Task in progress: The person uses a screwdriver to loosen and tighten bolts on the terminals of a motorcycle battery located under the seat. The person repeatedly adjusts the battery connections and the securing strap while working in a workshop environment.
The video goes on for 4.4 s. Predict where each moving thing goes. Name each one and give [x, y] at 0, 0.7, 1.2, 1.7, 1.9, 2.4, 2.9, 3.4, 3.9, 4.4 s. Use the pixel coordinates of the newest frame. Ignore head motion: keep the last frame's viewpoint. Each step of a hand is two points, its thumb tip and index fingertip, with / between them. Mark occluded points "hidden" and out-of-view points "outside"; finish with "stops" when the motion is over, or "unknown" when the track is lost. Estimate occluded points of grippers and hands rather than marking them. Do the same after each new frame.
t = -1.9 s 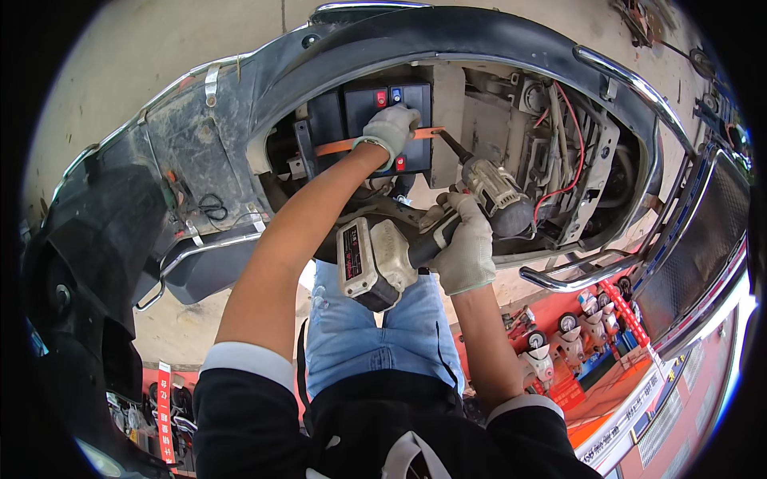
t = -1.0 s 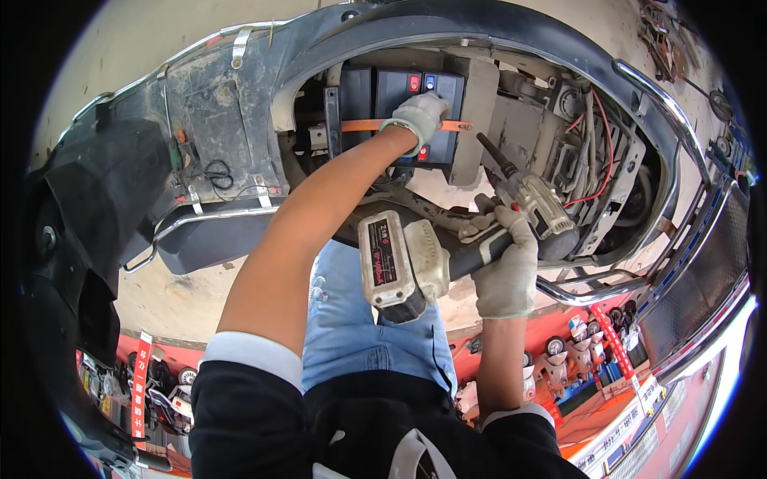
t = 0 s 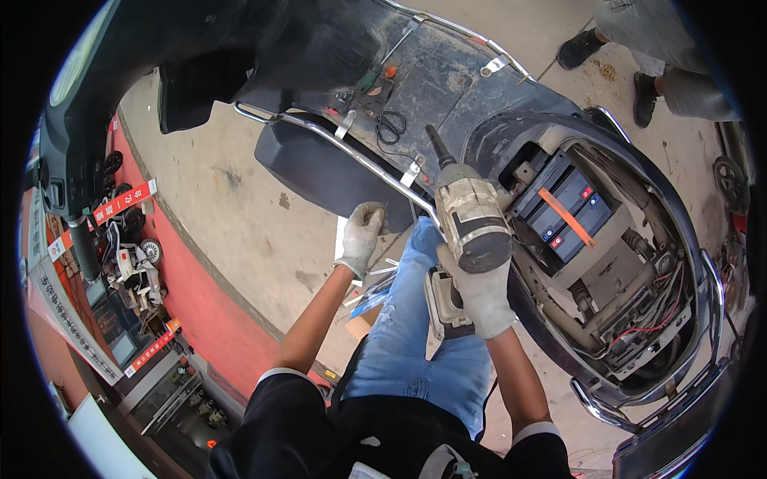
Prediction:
cordless impact wrench: [465, 254] [424, 101] [419, 111] stops
green-handled screwdriver: [379, 66] [379, 66] [379, 66] [379, 66] [379, 66] [379, 66] [379, 66] [358, 67] [428, 186] [495, 265]
short black jumper cable with red cap: [334, 110] [334, 110] [339, 112] [343, 113] [345, 114] [353, 104] [364, 79] [361, 81] [417, 202] [420, 255]
left hand: [380, 210]/[382, 206] [354, 115]/[347, 109] [355, 127]/[355, 127] [360, 125]/[346, 120] [364, 122]/[353, 122] [362, 121]/[364, 121] [357, 90]/[357, 78] [359, 87]/[355, 93] [410, 228]/[411, 232] [399, 251]/[415, 252]
right hand: [443, 249]/[462, 230] [417, 97]/[425, 82] [418, 116]/[425, 100] [444, 232]/[453, 222] [445, 240]/[453, 231] [432, 245]/[436, 242] [428, 251]/[431, 248] [425, 243]/[429, 240] [408, 208]/[411, 199] [456, 276]/[463, 260]

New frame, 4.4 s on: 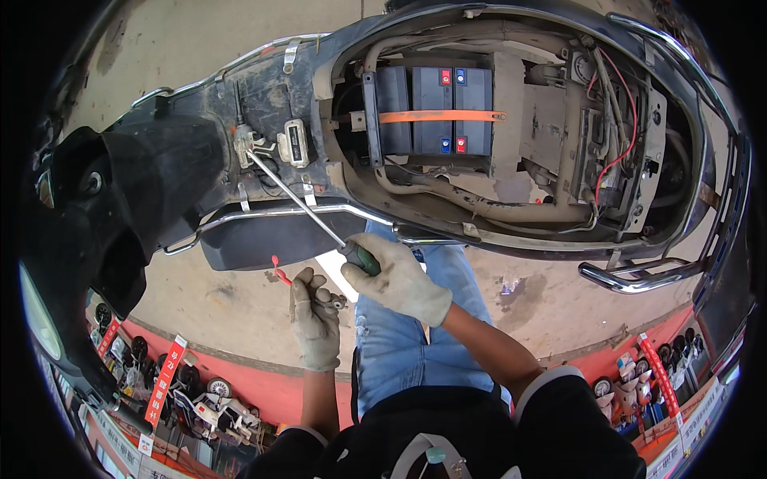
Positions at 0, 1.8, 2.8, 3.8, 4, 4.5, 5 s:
green-handled screwdriver: [343, 247] [372, 264] [392, 280] [541, 284] [545, 273] [567, 241] [591, 219]
short black jumper cable with red cap: [291, 283] [284, 175] hidden hidden hidden hidden hidden
small silver terminal bolt: hidden hidden [305, 197] [446, 190] [444, 183] [468, 110] [488, 94]
left hand: [294, 283]/[312, 272] [221, 199]/[222, 200] [288, 196]/[305, 189] [442, 172]/[442, 178] [443, 166]/[441, 175] [467, 106]/[468, 112] [432, 166]/[426, 164]
right hand: [344, 271]/[345, 251] [373, 284]/[378, 272] [419, 310]/[416, 275] [549, 311]/[546, 279] [545, 301]/[558, 265] [571, 270]/[571, 238] [596, 252]/[596, 220]

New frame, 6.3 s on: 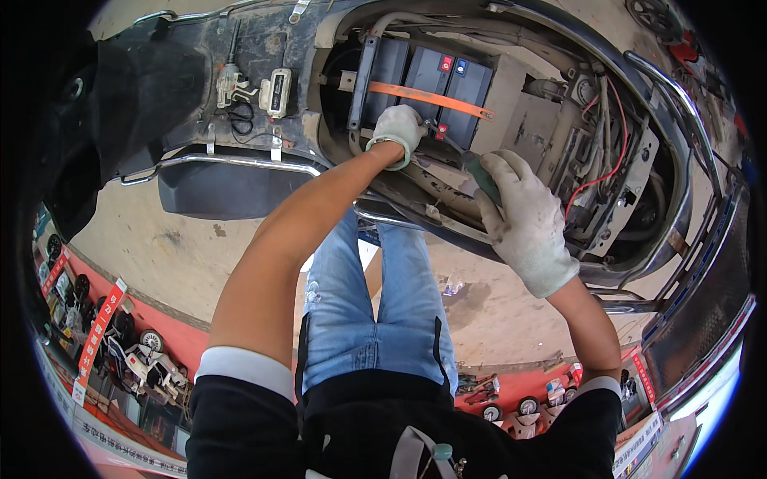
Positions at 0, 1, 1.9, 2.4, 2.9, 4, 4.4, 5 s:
green-handled screwdriver: [467, 159] [443, 152] [438, 149] [444, 151] [440, 152] [455, 159] [455, 152] [448, 155]
left hand: [425, 129]/[416, 122] [429, 131]/[426, 131] [434, 146]/[451, 146] [432, 143]/[448, 142] [438, 138]/[452, 146] [448, 145]/[464, 150] [449, 144]/[468, 154] [447, 144]/[460, 149]
right hand: [487, 191]/[490, 159] [471, 198]/[460, 156] [443, 170]/[457, 132] [451, 178]/[462, 148] [439, 166]/[456, 143] [447, 175]/[476, 167] [457, 148]/[465, 171] [446, 176]/[471, 163]

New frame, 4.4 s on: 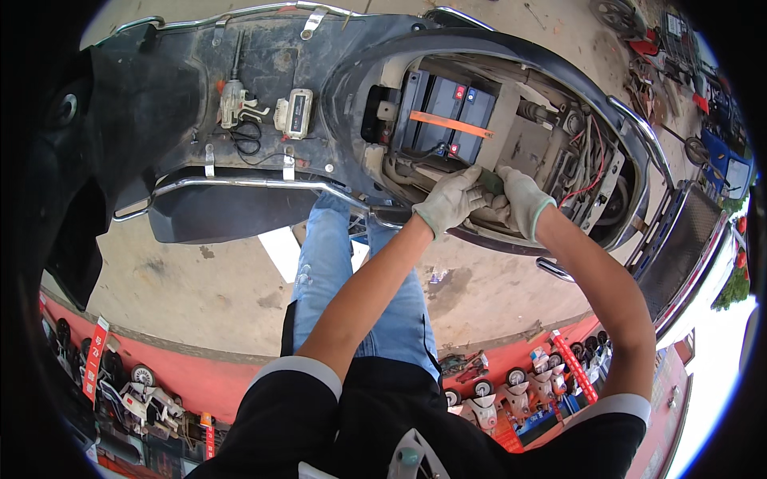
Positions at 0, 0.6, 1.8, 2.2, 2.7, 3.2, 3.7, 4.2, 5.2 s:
green-handled screwdriver: [479, 175] [470, 176] [474, 176] [468, 186] [428, 231] [433, 235] [431, 234] [445, 231] [343, 175]
left hand: [475, 169]/[488, 176] [467, 166]/[477, 169] [476, 162]/[488, 179] [471, 167]/[481, 185] [437, 215]/[443, 238] [439, 221]/[448, 242] [436, 222]/[445, 245] [452, 219]/[462, 243] [209, 145]/[206, 142]
right hand: [483, 173]/[486, 189] [474, 195]/[491, 184] [472, 187]/[477, 189] [500, 154]/[498, 175] [438, 146]/[445, 145] [436, 146]/[445, 150] [435, 148]/[436, 151] [432, 146]/[438, 148] [326, 208]/[332, 209]

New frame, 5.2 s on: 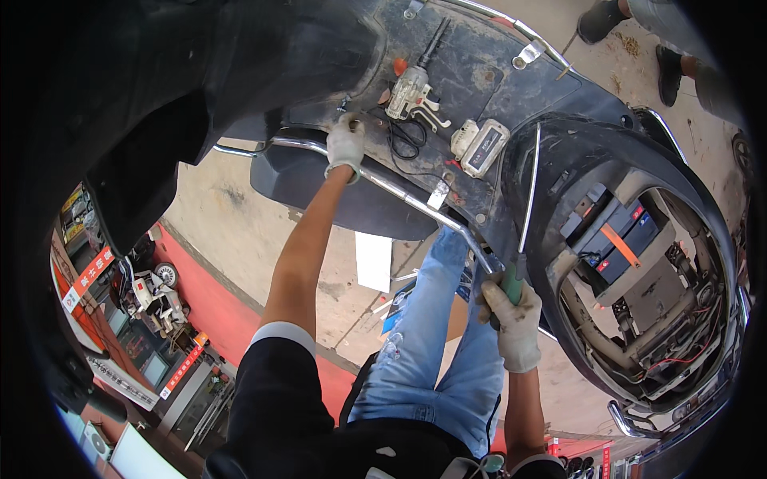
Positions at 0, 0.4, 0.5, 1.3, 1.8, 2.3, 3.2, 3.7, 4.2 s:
green-handled screwdriver: [520, 256] [492, 258] [478, 252] [492, 275] [573, 321] [629, 353] [638, 353] [630, 356] [660, 344]
short black jumper cable with red cap: [455, 164] [455, 164] [455, 164] [516, 219] [582, 294] [638, 359] [622, 361] [632, 354] [659, 340]
left hand: [360, 122]/[356, 117] [350, 97]/[340, 95] [349, 97]/[340, 96] [484, 182]/[491, 186] [566, 329]/[555, 323] [618, 372]/[596, 374] [621, 352]/[623, 344] [622, 347]/[625, 341] [655, 306]/[655, 289]
right hand: [487, 284]/[488, 283] [468, 278]/[471, 281] [458, 278]/[460, 281] [469, 299]/[469, 300] [553, 341]/[574, 320] [605, 384]/[612, 360] [613, 374]/[614, 368] [610, 381]/[610, 373] [639, 368]/[634, 361]

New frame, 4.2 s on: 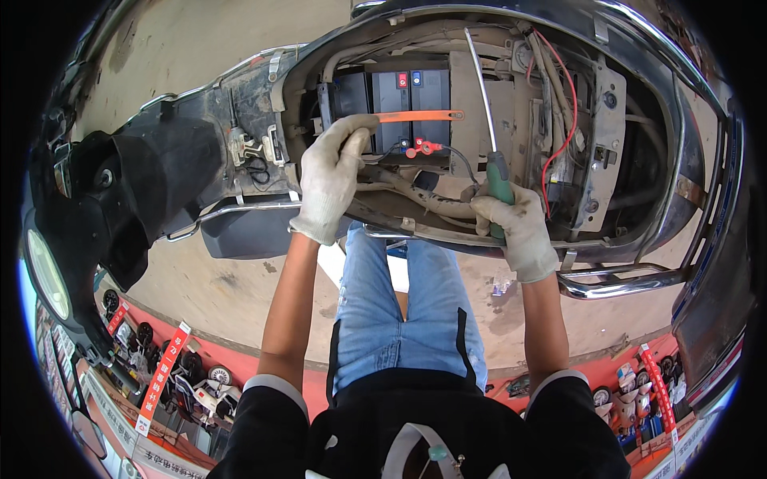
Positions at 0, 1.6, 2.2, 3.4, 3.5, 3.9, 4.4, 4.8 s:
green-handled screwdriver: [495, 154] [435, 151] [430, 148] [396, 140] [397, 140] [409, 134] [442, 215] [432, 201]
short black jumper cable with red cap: [453, 151] [384, 170] [363, 143] [342, 149] [348, 144] [364, 132] [362, 91] [365, 90]
small silver terminal bolt: hidden hidden [400, 177] hidden hidden hidden [375, 117] [381, 116]
left hand: [367, 132]/[373, 119] [399, 181]/[417, 185] [387, 163]/[394, 158] [368, 163]/[387, 167] [373, 159]/[390, 160] [381, 146]/[391, 148] [375, 102]/[381, 104] [378, 101]/[382, 103]
right hand: [478, 200]/[475, 198] [411, 190]/[421, 191] [410, 186]/[424, 181] [388, 190]/[401, 185] [390, 191]/[400, 191] [391, 172]/[419, 176] [445, 250]/[473, 219] [438, 234]/[459, 210]

